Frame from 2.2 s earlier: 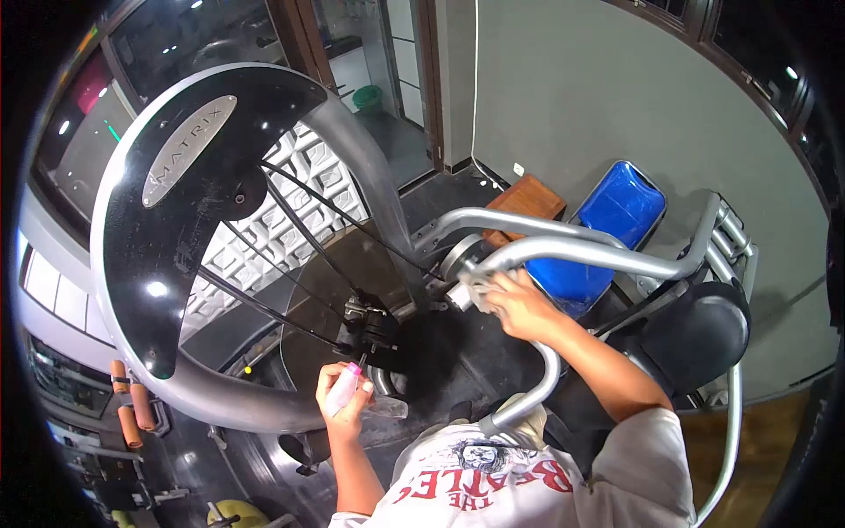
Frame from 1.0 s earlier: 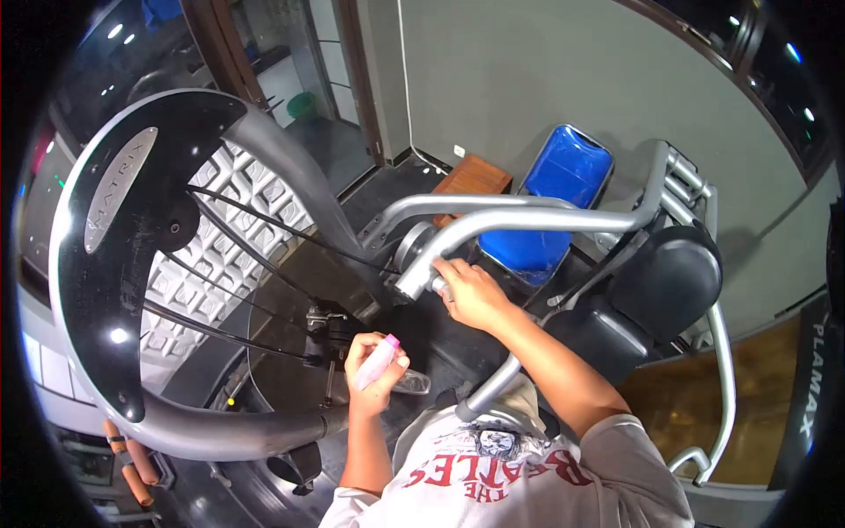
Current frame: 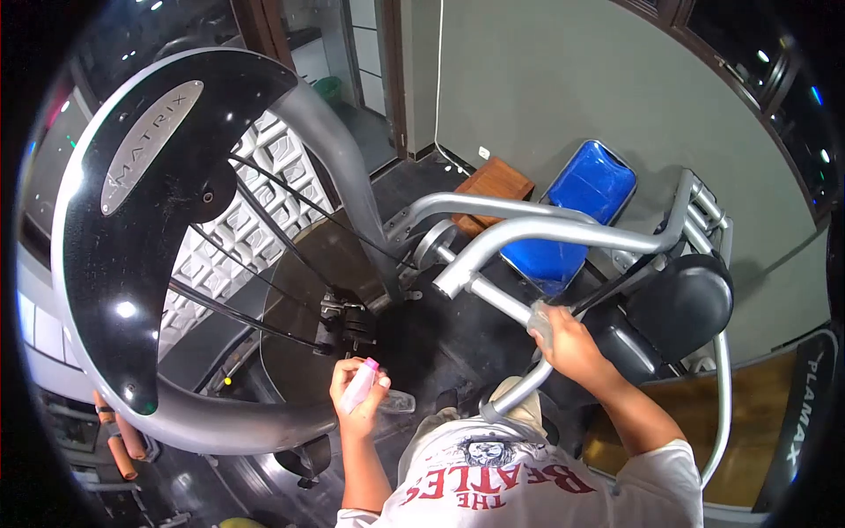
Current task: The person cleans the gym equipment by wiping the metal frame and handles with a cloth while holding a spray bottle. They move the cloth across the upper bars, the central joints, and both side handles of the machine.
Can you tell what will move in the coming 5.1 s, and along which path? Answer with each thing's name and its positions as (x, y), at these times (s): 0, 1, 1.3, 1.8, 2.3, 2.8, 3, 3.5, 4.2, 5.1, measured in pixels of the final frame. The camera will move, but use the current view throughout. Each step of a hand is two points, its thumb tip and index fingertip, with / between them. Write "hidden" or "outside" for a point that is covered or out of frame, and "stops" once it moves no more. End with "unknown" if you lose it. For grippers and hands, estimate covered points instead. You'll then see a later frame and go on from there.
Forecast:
clear spray bottle with pink nozzle: (371, 392) (414, 383) (386, 389) (377, 396) (372, 387) (369, 382) (345, 394) (350, 387) (395, 364) (426, 330)
grey cleaning cloth: (540, 323) (507, 306) (504, 302) (515, 307) (538, 320) (524, 307) (518, 305) (537, 327) (542, 327) (495, 282)
left hand: (386, 380)/(366, 369) (432, 372)/(411, 359) (401, 377)/(381, 365) (389, 382)/(368, 371) (383, 374)/(363, 362) (380, 368)/(360, 355) (355, 378)/(335, 370) (360, 371)/(341, 362) (413, 353)/(398, 339) (444, 322)/(427, 306)
right hand: (538, 333)/(541, 309) (513, 310)/(515, 299) (500, 307)/(511, 296) (509, 314)/(518, 299) (532, 328)/(547, 315) (518, 316)/(530, 305) (512, 312)/(521, 296) (543, 340)/(542, 309) (544, 350)/(551, 309) (491, 295)/(494, 286)

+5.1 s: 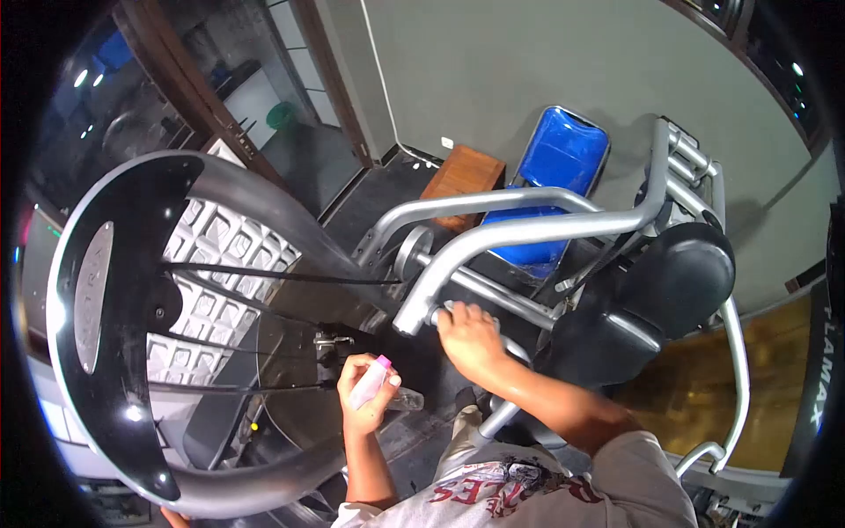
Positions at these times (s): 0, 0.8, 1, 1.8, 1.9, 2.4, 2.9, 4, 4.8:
clear spray bottle with pink nozzle: (380, 388) outside outside outside outside outside outside outside (384, 523)
grey cleaning cloth: (452, 314) (466, 340) (456, 328) (449, 326) (456, 327) (512, 374) (446, 314) (480, 353) (471, 351)
left hand: (397, 377)/(377, 364) (442, 527)/(422, 527) outside (510, 516)/(493, 517) (519, 520)/(503, 519) (490, 526)/(470, 526) (471, 523)/(451, 523) outside (400, 516)/(379, 508)
right hand: (450, 330)/(451, 319) (453, 326)/(449, 325) (445, 323)/(443, 319) (438, 336)/(445, 292) (461, 341)/(467, 311) (519, 381)/(516, 361) (436, 324)/(447, 288) (495, 355)/(489, 336) (486, 365)/(476, 344)

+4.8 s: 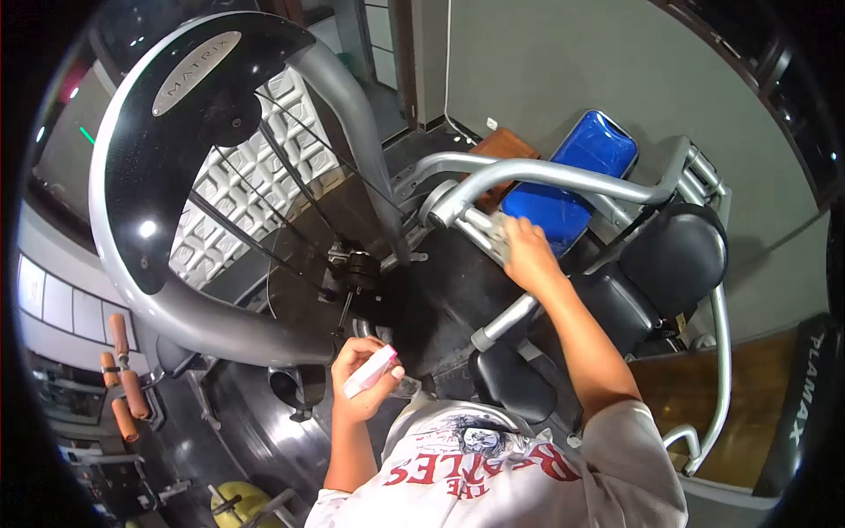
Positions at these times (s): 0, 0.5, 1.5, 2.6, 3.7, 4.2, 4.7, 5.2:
clear spray bottle with pink nozzle: (380, 376) (326, 381) (307, 397) (313, 399) (292, 403) (285, 382) (303, 378) (287, 392)
grey cleaning cloth: (500, 234) (468, 218) (464, 221) (533, 267) (469, 216) (530, 258) (495, 242) (476, 223)
left hand: (400, 371)/(382, 353) (348, 379)/(328, 361) (329, 395)/(310, 380) (330, 392)/(309, 379) (307, 397)/(282, 384) (304, 377)/(281, 364) (321, 377)/(301, 358) (304, 389)/(282, 374)
right hand: (509, 252)/(507, 227) (476, 224)/(476, 207) (467, 225)/(470, 212) (531, 281)/(538, 255) (469, 220)/(477, 211) (528, 269)/(534, 253) (503, 255)/(500, 235) (472, 223)/(466, 209)

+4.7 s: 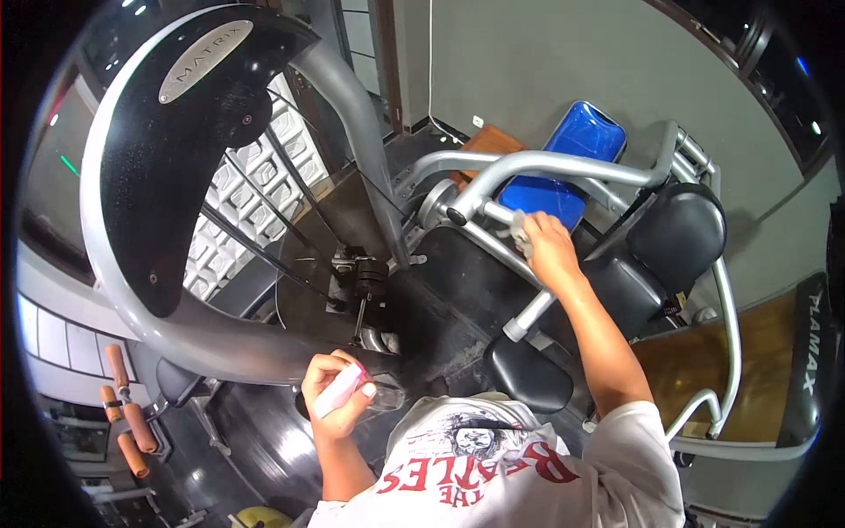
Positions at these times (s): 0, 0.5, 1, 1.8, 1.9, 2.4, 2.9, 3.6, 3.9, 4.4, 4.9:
clear spray bottle with pink nozzle: (354, 392) (335, 411) (327, 408) (315, 408) (320, 403) (318, 402) (315, 411) (373, 449) (422, 485) (506, 449) (554, 474)
grey cleaning cloth: (522, 232) (498, 215) (537, 243) (505, 224) (487, 212) (521, 230) (548, 235) (551, 234) (507, 216) (567, 266) (488, 210)
left hand: (374, 389)/(348, 371) (354, 404)/(327, 391) (343, 401)/(318, 388) (329, 398)/(304, 387) (337, 393)/(311, 382) (335, 392)/(311, 382) (327, 399)/(306, 392) (385, 435)/(359, 431) (430, 471)/(405, 472) (515, 433)/(494, 434) (563, 459)/(545, 463)
right hand: (530, 244)/(527, 225) (494, 216)/(487, 202) (540, 244)/(534, 227) (512, 232)/(505, 212) (492, 222)/(485, 201) (521, 238)/(523, 219) (543, 242)/(550, 224) (545, 218)/(537, 215) (499, 199)/(492, 204) (557, 278)/(565, 265) (493, 219)/(482, 212)

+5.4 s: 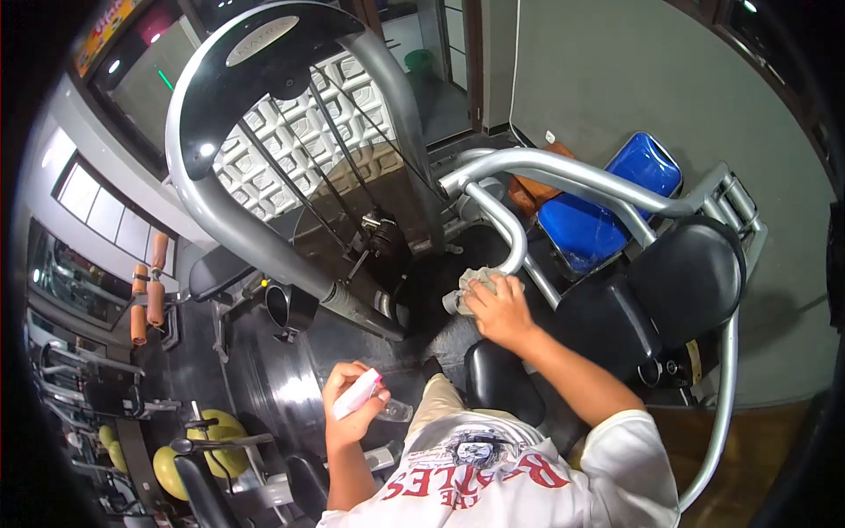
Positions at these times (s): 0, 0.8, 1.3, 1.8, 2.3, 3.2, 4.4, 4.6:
clear spray bottle with pink nozzle: (370, 400) (381, 408) (373, 431) (377, 435) (377, 425) (389, 402) (360, 271) (349, 261)
grey cleaning cloth: (473, 289) (511, 257) (522, 252) (455, 307) (473, 320) (475, 312) (510, 196) (475, 180)
left hand: (385, 393)/(365, 380) (401, 406)/(381, 389) (392, 426)/(373, 413) (395, 430)/(375, 416) (395, 421)/(377, 405) (404, 396)/(388, 380) (375, 272)/(365, 257) (364, 260)/(355, 245)
right hand: (479, 307)/(470, 296) (510, 271)/(508, 256) (510, 276)/(504, 260) (460, 323)/(451, 303) (480, 335)/(469, 320) (503, 292)/(489, 286) (502, 200)/(509, 195) (472, 173)/(481, 172)

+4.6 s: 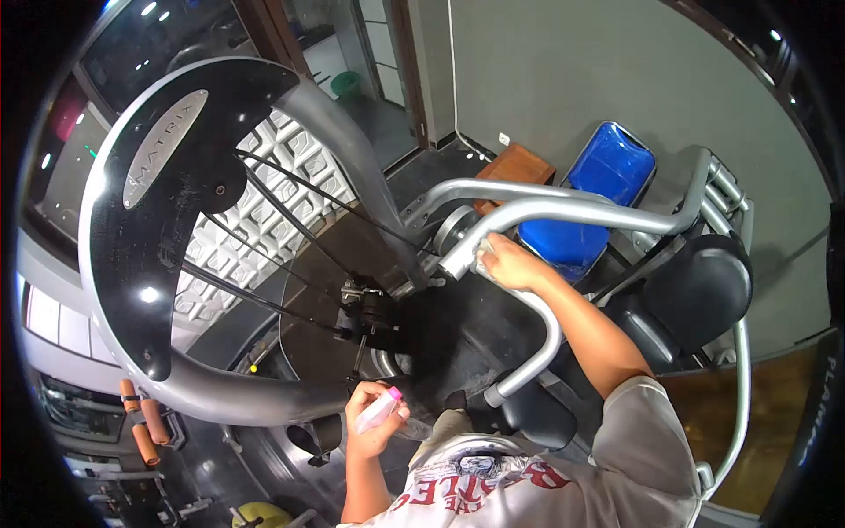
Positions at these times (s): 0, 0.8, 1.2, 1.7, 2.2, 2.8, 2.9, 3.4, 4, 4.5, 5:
clear spray bottle with pink nozzle: (388, 416) (399, 378) (371, 390) (392, 397) (390, 386) (363, 426) (370, 434) (459, 403) (393, 403) (398, 383) (367, 395)
grey cleaning cloth: (485, 257) (558, 352) (486, 260) (554, 327) (548, 363) (495, 266) (495, 268) (548, 362) (509, 273) (561, 333) (553, 324)
left hand: (405, 409)/(387, 395) (418, 376)/(405, 357) (389, 384)/(373, 368) (414, 394)/(401, 376) (411, 382)/(397, 366) (382, 419)/(361, 404) (388, 427)/(367, 411) (480, 396)/(466, 378) (404, 392)/(383, 378) (413, 374)/(396, 359) (381, 388)/(364, 371)
right hand: (482, 253)/(487, 244) (562, 347)/(566, 341) (482, 256)/(492, 249) (549, 334)/(565, 321) (553, 357)/(565, 349) (486, 252)/(492, 246) (487, 254)/(496, 249) (547, 370)/(562, 353) (507, 268)/(511, 257) (558, 342)/(575, 321) (566, 307)/(565, 295)

